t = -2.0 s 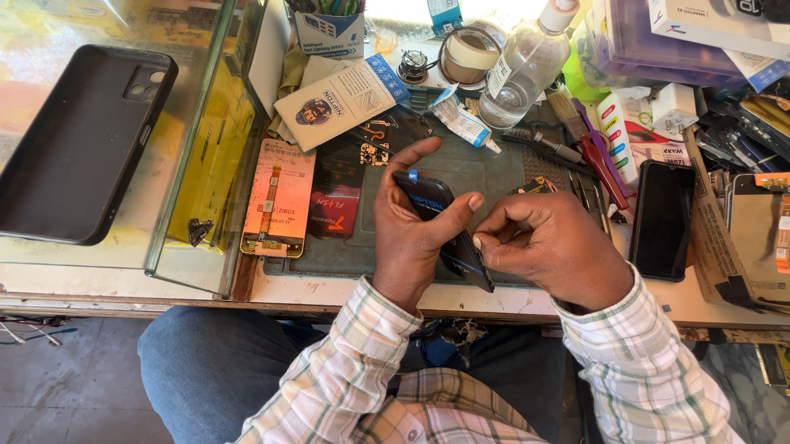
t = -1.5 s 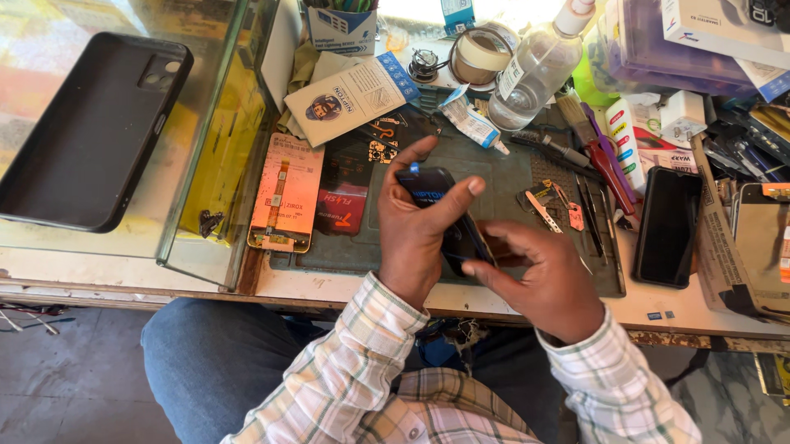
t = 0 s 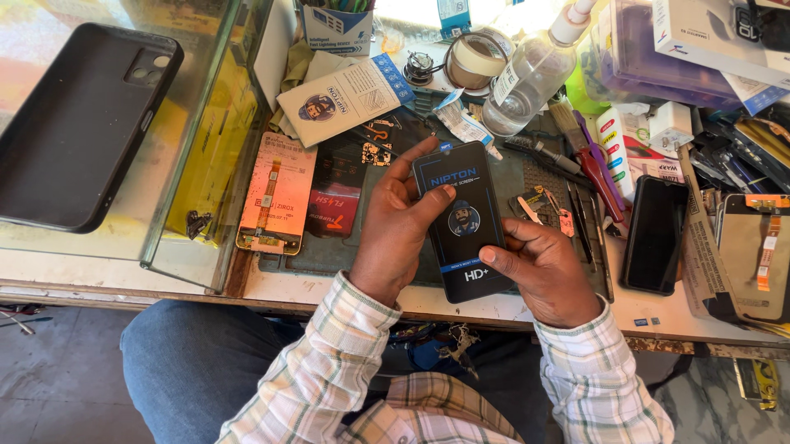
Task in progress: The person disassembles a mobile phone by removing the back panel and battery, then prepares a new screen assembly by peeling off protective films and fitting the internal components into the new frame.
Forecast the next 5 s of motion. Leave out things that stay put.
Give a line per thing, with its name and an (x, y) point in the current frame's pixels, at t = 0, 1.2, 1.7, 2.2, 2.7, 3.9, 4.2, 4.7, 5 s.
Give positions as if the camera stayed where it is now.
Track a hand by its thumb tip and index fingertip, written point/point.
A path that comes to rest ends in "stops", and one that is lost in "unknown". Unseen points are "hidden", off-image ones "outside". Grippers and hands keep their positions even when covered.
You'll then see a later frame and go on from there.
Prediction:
left hand: (450, 190)/(436, 141) (408, 163)/(442, 154) (417, 171)/(442, 155) (419, 176)/(442, 156) (419, 177)/(443, 155) (420, 181)/(442, 157) stops

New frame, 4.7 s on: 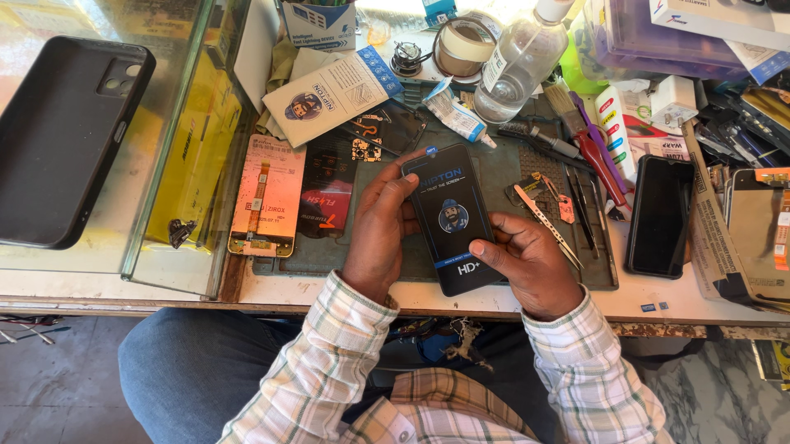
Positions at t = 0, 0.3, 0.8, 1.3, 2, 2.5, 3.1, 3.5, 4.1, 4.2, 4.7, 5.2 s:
opened phone body: (453, 220) (452, 219) (453, 219) (452, 219) (453, 219) (454, 218) (454, 219) (455, 218) (457, 217) (463, 216) (489, 196) (468, 209)
new screen with blue printed film: (453, 220) (452, 219) (453, 219) (452, 219) (453, 219) (454, 218) (454, 219) (455, 218) (457, 217) (463, 216) (489, 196) (468, 209)
left hand: (408, 177)/(429, 153) (408, 177)/(428, 151) (406, 177)/(428, 151) (412, 181)/(429, 151) (413, 184)/(431, 150) (412, 182)/(430, 151) (410, 178)/(430, 150) (425, 186)/(431, 149) (414, 169)/(428, 149) (410, 167)/(427, 148) (410, 171)/(416, 140) (438, 185)/(445, 161)
right hand: (476, 247)/(464, 224) (475, 246)/(463, 224) (475, 246)/(463, 225) (475, 245)/(465, 225) (476, 245)/(465, 223) (478, 245)/(465, 223) (478, 247)/(466, 223) (477, 246)/(467, 224) (481, 245)/(471, 222) (484, 244)/(474, 220) (506, 227)/(503, 197) (487, 238)/(481, 211)

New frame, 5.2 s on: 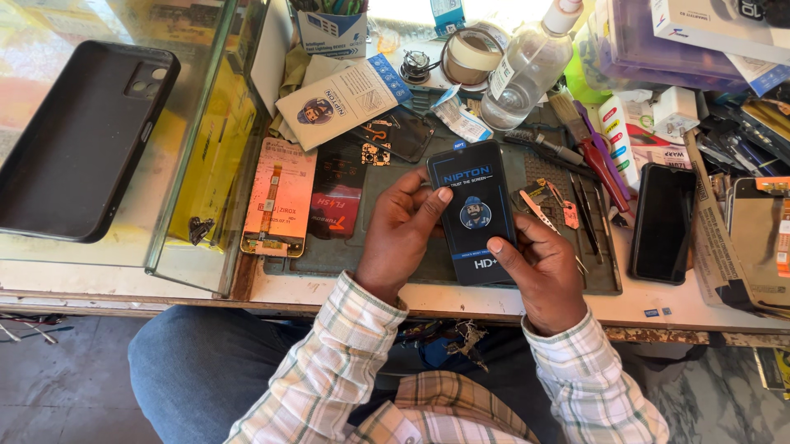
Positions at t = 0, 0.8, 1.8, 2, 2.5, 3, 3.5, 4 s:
opened phone body: (475, 215) (472, 210) (452, 205) (441, 207) (435, 211) (451, 222) stops
white and yellow phone battery: hidden hidden hidden (445, 204) (437, 219) (453, 237) stops
left hand: (446, 192)/(453, 168) (441, 187)/(448, 169) (427, 189)/(465, 171) (411, 184)/(470, 169) (384, 186)/(446, 163) (405, 190)/(474, 194) (413, 192)/(480, 193) (405, 190)/(472, 185)
right hand: (494, 244)/(488, 217) (493, 240)/(488, 214) (455, 253)/(467, 210) (441, 263)/(455, 215) (450, 243)/(455, 214) (466, 194)/(471, 186) (473, 196)/(475, 187) (474, 197)/(480, 188)

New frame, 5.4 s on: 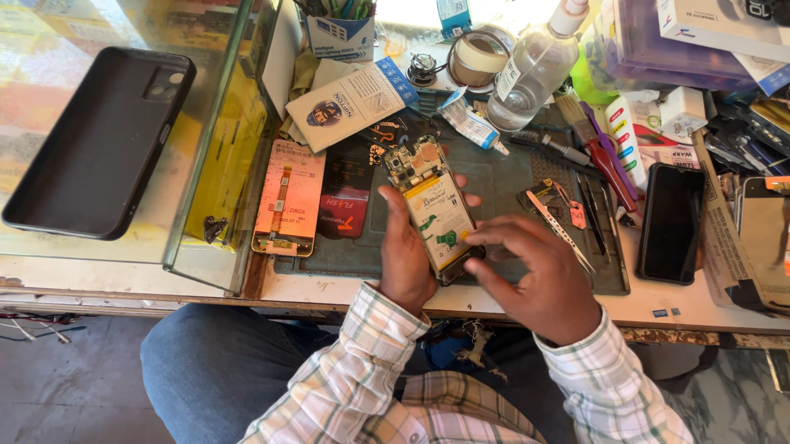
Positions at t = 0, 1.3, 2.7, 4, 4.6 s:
thin metal pry tool: (615, 238) (621, 230) (592, 242) (570, 226) (585, 259)
right hand: (471, 267)/(471, 238) (623, 245)/(630, 240) (535, 241)/(538, 235) (541, 233)/(523, 226) (476, 255)/(495, 253)

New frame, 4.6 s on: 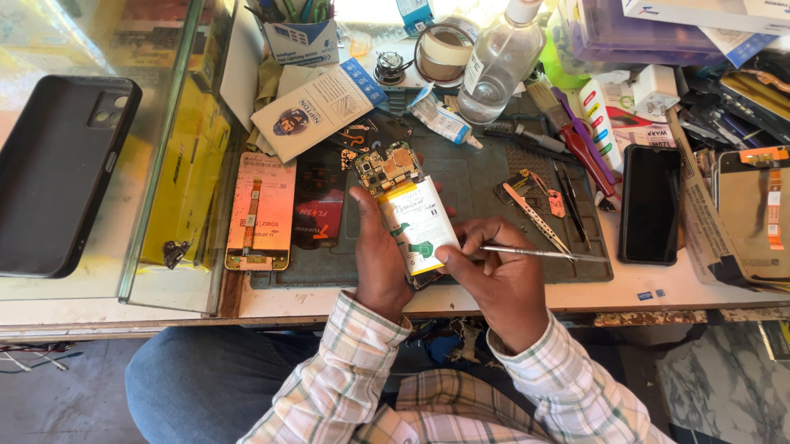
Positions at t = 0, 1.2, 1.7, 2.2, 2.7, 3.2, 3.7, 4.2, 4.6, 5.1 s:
opened phone body: (405, 212) (409, 218) (413, 220) (413, 220) (419, 213) (415, 219) (422, 218) (410, 224) (415, 219) (421, 218)
white and yellow phone battery: (418, 227) (473, 200) stops
thin metal pry tool: (541, 253) (629, 192) (604, 222) (606, 236) (607, 250) stops
left hand: (353, 194)/(413, 166) (346, 193)/(424, 160) (352, 193)/(425, 166) (362, 202)/(426, 170) (389, 227)/(441, 206) (381, 223)/(433, 201) (393, 226)/(441, 231) (358, 206)/(421, 169) (360, 197)/(425, 160) (353, 213)/(434, 176)
right hand: (447, 253)/(466, 250) (576, 197)/(602, 178) (597, 243)/(607, 216) (494, 217)/(499, 207) (421, 214)/(421, 205) (428, 220)/(438, 208) (424, 235)/(426, 199) (461, 256)/(471, 243) (469, 296)/(480, 225) (432, 287)/(467, 200)

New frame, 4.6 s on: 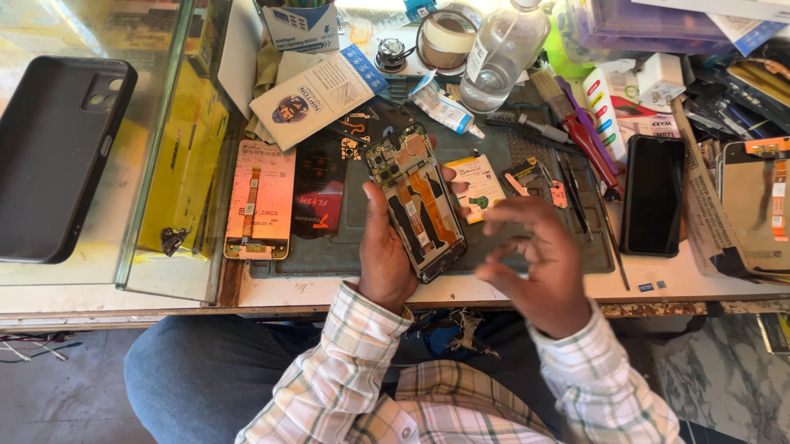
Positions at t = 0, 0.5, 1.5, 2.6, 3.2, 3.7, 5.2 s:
opened phone body: (418, 203) (425, 202) (638, 104) hidden (372, 200) (384, 204) hidden
new screen with blue printed film: hidden (383, 193) (417, 211) (425, 216) (425, 225) (460, 258) (430, 245)
left hand: (361, 182)/(428, 145) (354, 199)/(437, 162) (349, 194)/(426, 148) (395, 185)/(439, 153) (413, 196)/(454, 157) (427, 214)/(497, 176) (383, 200)/(462, 163)
right hand: (472, 284)/(484, 212) (434, 274)/(471, 186) (565, 229)/(642, 146) (448, 268)/(461, 236) (457, 245)/(462, 211) (271, 273)/(279, 228) (281, 210)/(270, 183)

